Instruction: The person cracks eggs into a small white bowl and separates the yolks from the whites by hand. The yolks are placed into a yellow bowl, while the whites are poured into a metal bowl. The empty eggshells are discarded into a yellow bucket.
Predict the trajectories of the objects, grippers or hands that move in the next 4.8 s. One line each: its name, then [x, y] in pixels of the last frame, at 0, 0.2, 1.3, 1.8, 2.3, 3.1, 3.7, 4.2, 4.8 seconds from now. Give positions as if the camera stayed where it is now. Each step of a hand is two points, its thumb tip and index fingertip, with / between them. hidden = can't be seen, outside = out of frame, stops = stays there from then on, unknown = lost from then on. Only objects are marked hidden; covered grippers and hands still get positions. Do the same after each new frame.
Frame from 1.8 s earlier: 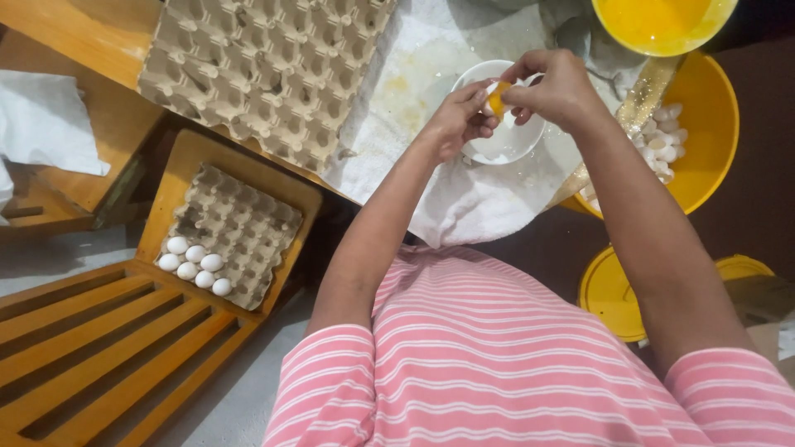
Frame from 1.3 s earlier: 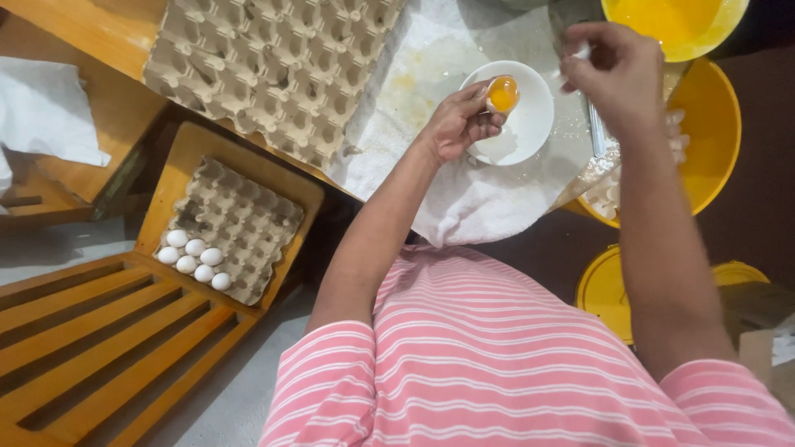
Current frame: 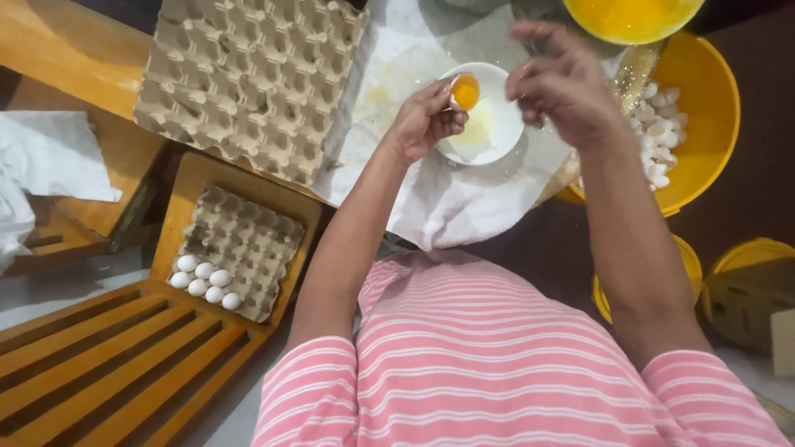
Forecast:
white egg (shell): [463, 93] [466, 95] hidden [705, 78] hidden hidden hidden hidden hidden
egg yolk: [466, 93] [469, 95] [491, 106] [478, 113] [497, 93] [471, 102] [460, 105] [487, 107] [498, 105]
left hand: [450, 90]/[464, 80] [453, 92]/[466, 80] [442, 102]/[453, 93] [683, 70]/[685, 31] [479, 63]/[484, 79] [474, 68]/[489, 83] [463, 67]/[478, 88] [489, 76]/[494, 86] [462, 66]/[469, 71]
right hand: [511, 99]/[506, 50] [517, 93]/[518, 49] [492, 119]/[481, 91] [484, 116]/[469, 102] [498, 108]/[486, 76] [522, 86]/[479, 64] [510, 92]/[498, 73] [498, 68]/[483, 80] [500, 71]/[480, 86]

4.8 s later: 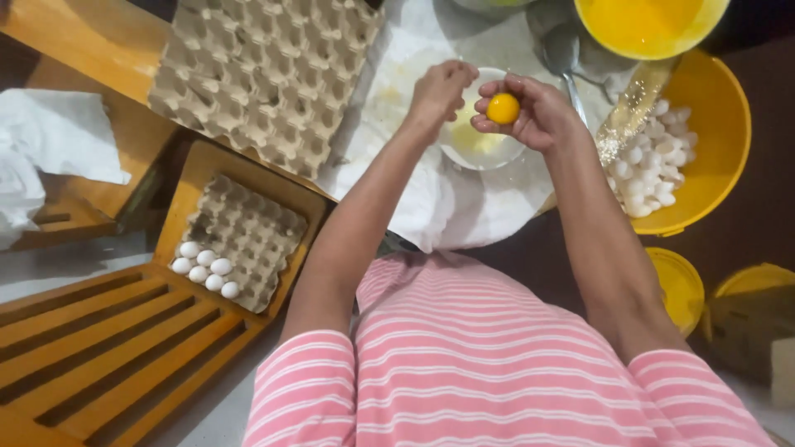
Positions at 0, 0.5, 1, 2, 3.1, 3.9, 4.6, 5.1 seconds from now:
egg yolk: [503, 109] [478, 103] [470, 109] [501, 117] [496, 99] [478, 96] [465, 102] [502, 115]
left hand: [469, 68]/[476, 73] [478, 71]/[494, 82] [480, 79]/[489, 99] [480, 68]/[487, 70] [507, 69]/[509, 82] [479, 59]/[494, 78] [475, 73]/[487, 84] [481, 73]/[489, 80]
right hand: [507, 75]/[486, 89] [503, 54]/[490, 80] [477, 61]/[488, 103] [510, 73]/[488, 86] [505, 58]/[499, 82] [516, 35]/[502, 62] [501, 68]/[487, 72] [512, 71]/[486, 96]

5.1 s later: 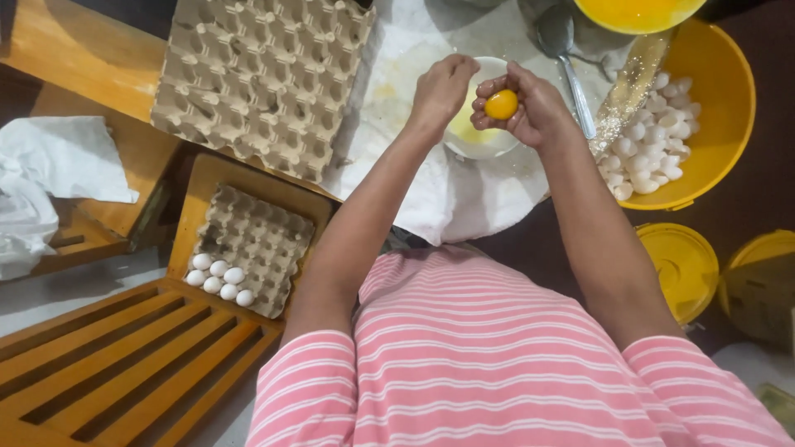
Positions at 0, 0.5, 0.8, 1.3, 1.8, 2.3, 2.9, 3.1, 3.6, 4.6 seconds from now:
egg yolk: [501, 106] [479, 102] [466, 104] [460, 96] [499, 105] [509, 117] [532, 64] [562, 41] [516, 83] [532, 58]
left hand: [476, 66]/[485, 71] [487, 73]/[498, 84] [481, 74]/[488, 90] [475, 70]/[484, 89] [485, 66]/[499, 78] [466, 76]/[474, 82] [456, 76]/[469, 83] [464, 75]/[473, 81] [490, 100]/[502, 69] [486, 107]/[493, 114]
right hand: [507, 60]/[483, 88] [521, 41]/[502, 63] [500, 50]/[495, 97] [508, 73]/[501, 85] [513, 61]/[487, 82] [517, 67]/[490, 100] [540, 4]/[503, 56] outside/[524, 40] [528, 33]/[493, 69] outside/[512, 43]

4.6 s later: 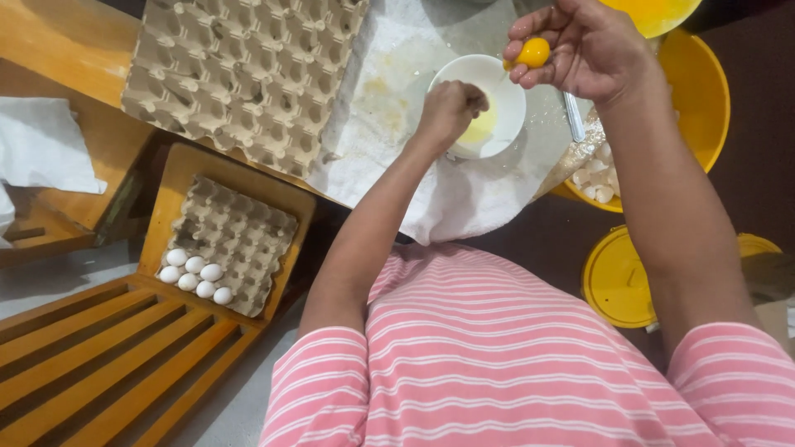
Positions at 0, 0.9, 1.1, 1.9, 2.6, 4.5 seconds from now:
small white bowl: [478, 107] [478, 107] [478, 107] [478, 107] [478, 107] outside
egg yolk: [533, 52] [522, 65] [510, 84] hidden hidden hidden
left hand: [479, 103]/[486, 109] [501, 84]/[509, 88] [502, 98]/[516, 81] outside outside [443, 84]/[459, 81]
right hand: outside/[513, 36] outside/[505, 48] [521, 22]/[491, 70] outside outside outside

